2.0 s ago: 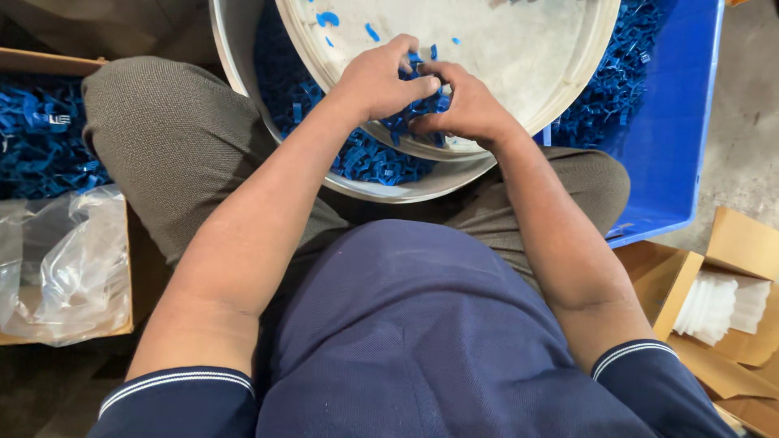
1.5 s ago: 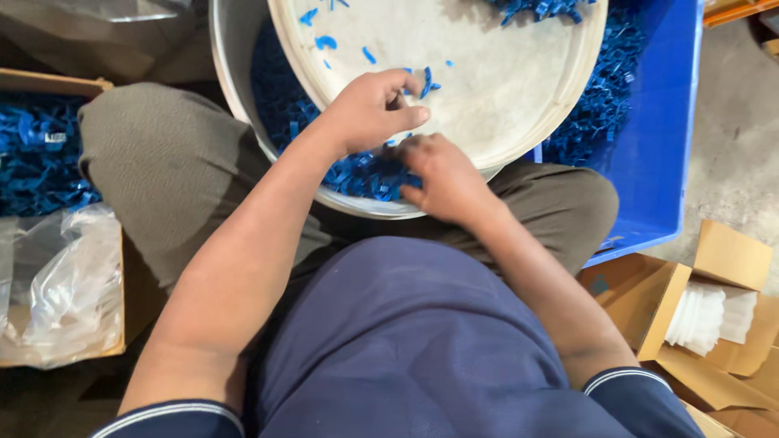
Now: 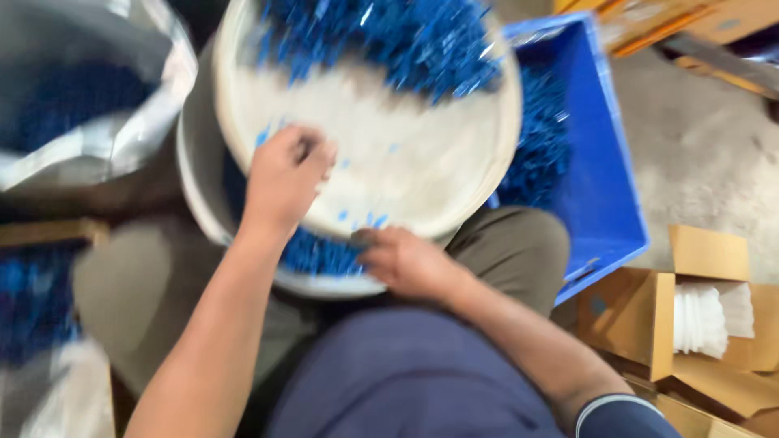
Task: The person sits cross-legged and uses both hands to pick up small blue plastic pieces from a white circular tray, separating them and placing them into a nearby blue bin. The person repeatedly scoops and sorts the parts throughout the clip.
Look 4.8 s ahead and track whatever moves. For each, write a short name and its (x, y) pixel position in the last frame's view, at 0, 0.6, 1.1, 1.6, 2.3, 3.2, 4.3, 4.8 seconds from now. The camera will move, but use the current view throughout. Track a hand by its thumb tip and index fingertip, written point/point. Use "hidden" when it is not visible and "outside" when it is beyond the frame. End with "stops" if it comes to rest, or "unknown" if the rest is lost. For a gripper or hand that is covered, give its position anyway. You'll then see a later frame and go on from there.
left hand: (334, 146)/(330, 145) (358, 118)/(341, 91) (354, 143)/(352, 119) (361, 175)/(350, 168) (348, 157)/(335, 132) (349, 136)/(346, 119) (408, 157)/(392, 152) (366, 141)/(360, 150)
right hand: (372, 271)/(364, 256) (391, 133)/(417, 70) (455, 113)/(445, 94) (414, 141)/(417, 130) (396, 145)/(407, 152) (391, 155)/(395, 154) (405, 133)/(402, 121) (385, 132)/(391, 127)

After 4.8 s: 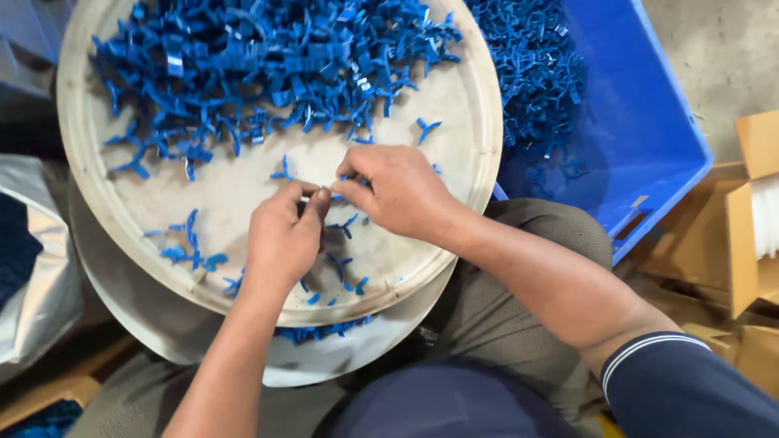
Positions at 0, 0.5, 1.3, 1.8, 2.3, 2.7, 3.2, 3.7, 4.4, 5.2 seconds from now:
bunch of small blue plastic pieces: hidden hidden hidden (319, 205) (301, 203) (315, 199) (331, 209) (319, 218) (272, 214) (325, 201)
blue Y-shaped plastic clip: (426, 129) (426, 129) (426, 129) (426, 129) (426, 129) (426, 129) (426, 129) (416, 138) (405, 148) hidden
left hand: (327, 193)/(327, 199) (307, 189)/(310, 193) (358, 217)/(346, 216) (340, 204)/(344, 196) (329, 193)/(323, 180) (330, 190)/(341, 184) (337, 190)/(346, 205) (313, 183)/(328, 194) (268, 185)/(279, 189) (342, 194)/(344, 196)
right hand: (338, 187)/(345, 175) (407, 145)/(406, 133) (347, 209)/(357, 199) (381, 161)/(375, 140) (370, 183)/(366, 163) (344, 215)/(325, 188) (335, 180)/(348, 153) (365, 161)/(370, 135) (420, 155)/(400, 146) (359, 216)/(354, 200)

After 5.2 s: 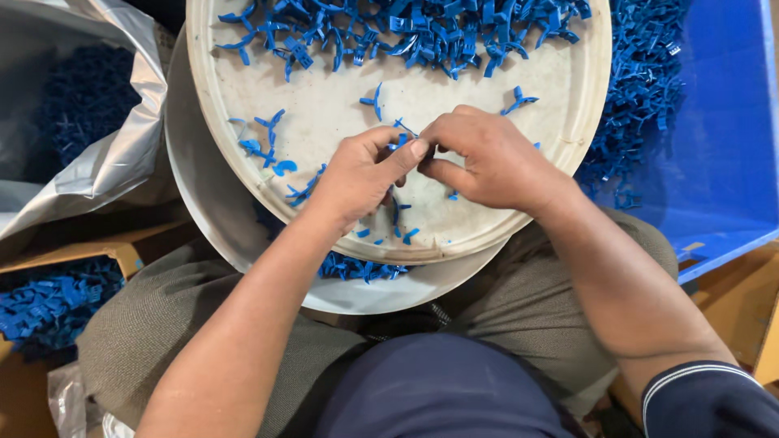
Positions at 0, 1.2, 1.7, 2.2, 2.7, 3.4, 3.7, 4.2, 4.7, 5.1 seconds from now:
bunch of small blue plastic pieces: (394, 148) (374, 159) (343, 152) (292, 135) (329, 147) (349, 173) (319, 158) (267, 132) (352, 113) (324, 133)
left hand: (414, 145)/(413, 149) (397, 131)/(398, 153) (348, 96)/(357, 107) (277, 83)/(292, 86) (299, 90)/(332, 114) (348, 117)/(358, 150) (321, 98)/(329, 135) (244, 77)/(260, 82) (381, 109)/(369, 127) (317, 90)/(321, 95)
right hand: (427, 169)/(426, 152) (422, 156)/(432, 142) (447, 141)/(457, 132) (387, 159)/(380, 137) (361, 153)/(359, 114) (399, 116)/(389, 120) (386, 133)/(392, 128) (357, 150)/(341, 137) (412, 126)/(415, 114) (395, 185)/(393, 154)

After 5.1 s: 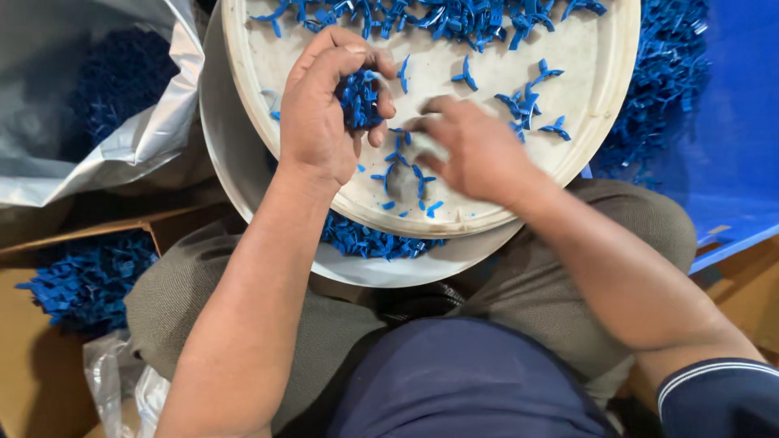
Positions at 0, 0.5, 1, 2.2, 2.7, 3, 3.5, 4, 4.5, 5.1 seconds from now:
bunch of small blue plastic pieces: (359, 99) (331, 97) (315, 103) (275, 67) hidden hidden hidden hidden hidden hidden
small heap of blue plastic clips: (528, 107) (528, 107) (528, 107) (454, 156) (488, 141) (429, 189) (375, 239) hidden hidden hidden
small cluster of blue plastic clips: hidden hidden hidden hidden hidden hidden (409, 183) (409, 183) (402, 195) (405, 221)
left hand: (355, 50)/(359, 57) (339, 51)/(335, 52) (320, 56)/(315, 61) (273, 10)/(274, 15) (301, 29)/(294, 32) (330, 62)/(323, 64) (324, 93)/(320, 97) (346, 72)/(341, 77) (356, 79)/(351, 84) (356, 80)/(353, 86)
right hand: (422, 161)/(421, 128) (463, 185)/(455, 168) (437, 118)/(445, 99) (431, 196)/(429, 145) (475, 173)/(468, 144) (429, 223)/(418, 199) (402, 274)/(380, 250) (435, 178)/(431, 130) (415, 203)/(406, 179) (420, 194)/(409, 180)

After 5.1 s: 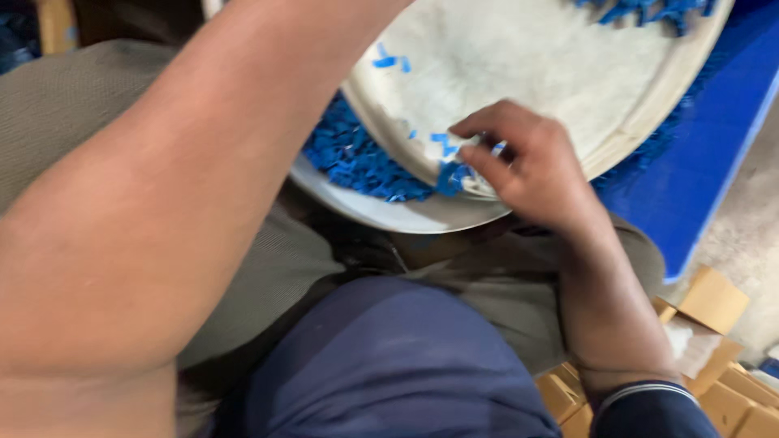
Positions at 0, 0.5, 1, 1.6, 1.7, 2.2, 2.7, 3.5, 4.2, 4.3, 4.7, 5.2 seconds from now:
bunch of small blue plastic pieces: hidden hidden hidden hidden outside outside outside outside outside outside outside (500, 84)
tangled blue plastic clips: hidden hidden hidden hidden hidden hidden hidden hidden hidden hidden (522, 91) (536, 77)
right hand: (466, 154)/(459, 133) (446, 199)/(430, 161) (441, 198)/(445, 163) (437, 232)/(420, 212) (437, 243)/(418, 225) (543, 73)/(628, 9) (575, 109)/(585, 78) (545, 133)/(545, 106) (493, 108)/(505, 80) (455, 153)/(479, 123) (495, 133)/(498, 110) (513, 95)/(499, 80)

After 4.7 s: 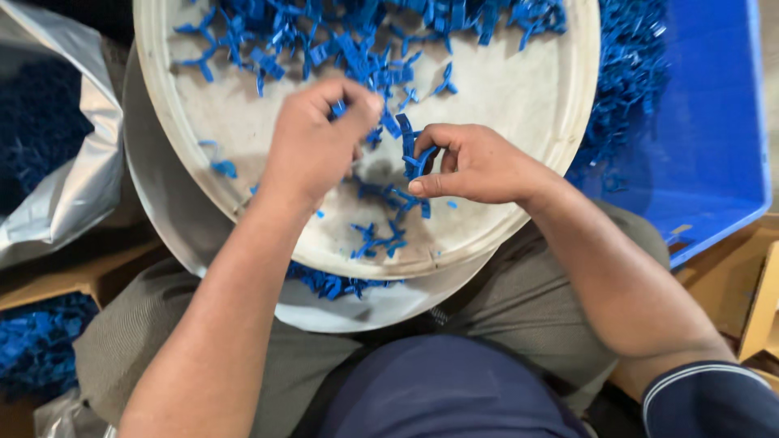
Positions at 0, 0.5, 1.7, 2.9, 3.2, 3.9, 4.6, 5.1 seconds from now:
bunch of small blue plastic pieces: (343, 116) (393, 158) (361, 159) (392, 156) (398, 186) (363, 159) (386, 151) (49, 116)
tangled blue plastic clips: (414, 152) (423, 129) (469, 125) (428, 121) (450, 131) (479, 147) stops
left hand: (378, 102)/(376, 115) (422, 181)/(417, 165) (390, 166)/(382, 182) (422, 166)/(414, 171) (432, 176)/(428, 191) (377, 102)/(388, 130) (425, 146)/(410, 155) outside
right hand: (415, 191)/(417, 163) (421, 147)/(408, 138) (438, 124)/(439, 122) (428, 126)/(417, 123) (461, 127)/(445, 129) (409, 203)/(399, 195) (440, 125)/(445, 112) (490, 109)/(498, 90)

